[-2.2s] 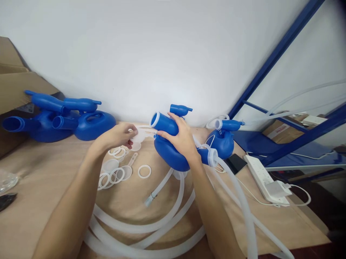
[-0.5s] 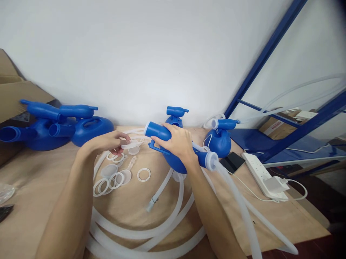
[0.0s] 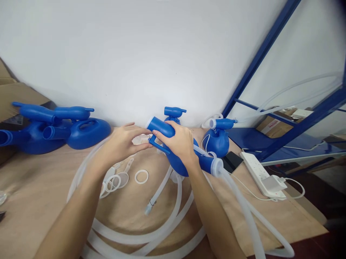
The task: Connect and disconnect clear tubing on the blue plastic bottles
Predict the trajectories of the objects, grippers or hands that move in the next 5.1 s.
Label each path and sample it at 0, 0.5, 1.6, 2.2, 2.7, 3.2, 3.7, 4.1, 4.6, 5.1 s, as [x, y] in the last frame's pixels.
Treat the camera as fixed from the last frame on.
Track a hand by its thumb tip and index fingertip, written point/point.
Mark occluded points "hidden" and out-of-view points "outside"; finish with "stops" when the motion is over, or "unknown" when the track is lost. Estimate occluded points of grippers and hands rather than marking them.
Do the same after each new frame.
blue plastic bottle with handle: [178, 163] [184, 165] [185, 167] [186, 168] [186, 168] [191, 169] stops
blue funnel attachment with clip: [163, 128] [167, 126] [161, 135] [162, 139] [159, 136] [144, 127] [147, 125] [142, 127] [143, 126] [149, 133]
clear tube with screw cap: [245, 206] [245, 206] [245, 206] [245, 206] [245, 206] [266, 212] [265, 207] [264, 203] [266, 202] [267, 202]
white plastic ring: [150, 123] [151, 122] [144, 134] [133, 140] [138, 162] stops
left hand: [153, 142]/[151, 136] [156, 140]/[154, 142] [149, 138]/[144, 140] [137, 148]/[126, 149] [148, 140]/[149, 124] [135, 129]/[132, 111] [141, 121]/[135, 117] [133, 114]/[131, 123] [134, 116]/[130, 120] [140, 128]/[141, 125]
right hand: [154, 130]/[163, 122] [156, 129]/[165, 119] [153, 143]/[157, 125] [155, 148]/[156, 131] [152, 142]/[156, 125] [169, 127]/[168, 125] [171, 123]/[168, 126] [165, 128]/[163, 132] [164, 130]/[162, 125] [161, 140]/[160, 131]

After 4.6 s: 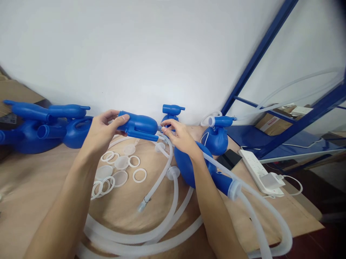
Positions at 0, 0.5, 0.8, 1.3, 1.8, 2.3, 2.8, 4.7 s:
blue plastic bottle with handle: [188, 168] [188, 168] [188, 168] [188, 168] [188, 168] [188, 168] [188, 168] [187, 156]
blue funnel attachment with clip: [139, 124] [145, 132] [144, 135] [136, 131] [138, 133] [133, 131] [131, 128] [176, 130]
clear tube with screw cap: [264, 201] [265, 202] [266, 204] [265, 200] [271, 206] [269, 207] [277, 206] hidden
left hand: [130, 115]/[126, 119] [136, 126]/[138, 124] [146, 128]/[138, 127] [136, 120]/[128, 121] [140, 126]/[130, 121] [134, 127]/[123, 118] [130, 120]/[118, 118] [173, 144]/[186, 145]
right hand: [161, 128]/[159, 124] [158, 139]/[158, 130] [153, 146]/[147, 131] [147, 137]/[155, 136] [149, 143]/[154, 136] [146, 142]/[159, 140] [156, 125]/[169, 135] unknown

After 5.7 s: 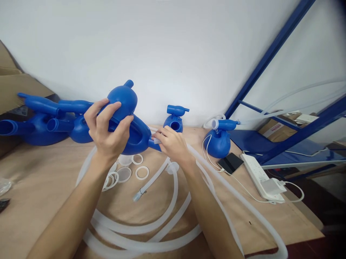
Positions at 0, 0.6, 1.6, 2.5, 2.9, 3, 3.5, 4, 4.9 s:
blue plastic bottle with handle: [134, 137] [130, 135] [136, 147] [136, 152] [137, 153] [139, 154] [138, 155] [139, 154] [142, 145]
blue funnel attachment with clip: [122, 101] [108, 101] [127, 118] [134, 122] [137, 123] [139, 122] [141, 121] [143, 122] [149, 121]
clear tube with screw cap: [251, 209] [256, 195] [259, 191] [260, 195] [263, 193] [262, 194] [263, 192] [257, 199] [257, 200]
left hand: [128, 117]/[131, 118] [117, 110]/[119, 109] [132, 121]/[134, 119] [134, 131]/[141, 130] [151, 139]/[146, 136] [154, 145]/[148, 136] [154, 144]/[149, 136] [154, 143]/[149, 137] [155, 142]/[156, 138]
right hand: [159, 137]/[153, 137] [161, 136]/[161, 116] [165, 155]/[164, 138] [167, 157]/[164, 140] [168, 157]/[165, 141] [168, 156]/[165, 140] [172, 158]/[165, 142] [158, 164]/[165, 149] unknown

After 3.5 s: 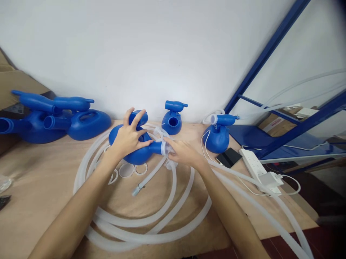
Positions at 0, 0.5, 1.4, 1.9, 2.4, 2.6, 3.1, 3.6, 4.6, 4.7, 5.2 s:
blue plastic bottle with handle: [136, 151] [137, 150] [139, 142] stops
blue funnel attachment with clip: [138, 118] [140, 118] [147, 118] stops
clear tube with screw cap: [259, 186] [253, 192] [253, 193] [253, 194] [253, 193] [253, 193] [252, 193] [251, 191] stops
left hand: [152, 141]/[147, 132] [152, 140]/[147, 133] [153, 138]/[154, 135] stops
right hand: [170, 154]/[163, 138] [156, 160]/[163, 145] unknown

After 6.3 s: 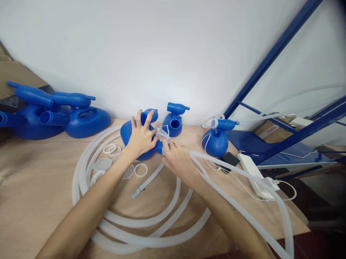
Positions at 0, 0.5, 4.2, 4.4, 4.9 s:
blue plastic bottle with handle: [138, 140] [137, 141] hidden [65, 111] [71, 111]
blue funnel attachment with clip: [149, 117] [148, 118] hidden [6, 62] [27, 66]
clear tube with screw cap: [256, 181] [263, 188] [169, 186] [167, 200] [165, 200]
right hand: [166, 155]/[162, 138] [168, 156]/[160, 140] [229, 143]/[218, 140] [233, 139]/[214, 135] [205, 145]/[204, 139]

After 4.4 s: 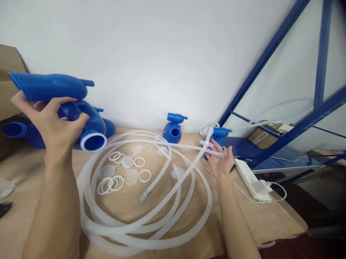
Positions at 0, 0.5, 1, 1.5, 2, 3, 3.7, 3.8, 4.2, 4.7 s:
blue plastic bottle with handle: [86, 122] [90, 122] [94, 123] [99, 125] [101, 128] [98, 119] [100, 118] [99, 123] [104, 129] [108, 133]
blue funnel attachment with clip: [52, 87] [63, 89] [90, 95] [113, 100] [115, 104] hidden [126, 108] [115, 105] [118, 106] [126, 112]
white plastic neck ring: [94, 142] [98, 143] [120, 144] [141, 145] [143, 145] [144, 148] [144, 147] [141, 144] [141, 145] [140, 149]
right hand: [227, 144]/[210, 141] [202, 150]/[202, 145] [149, 150]/[150, 144] [135, 150]/[139, 152] [138, 150]/[142, 153] [146, 141]/[146, 144] [146, 142]/[146, 147] [141, 144]/[141, 147] [140, 153]/[138, 156] [137, 156]/[140, 160]

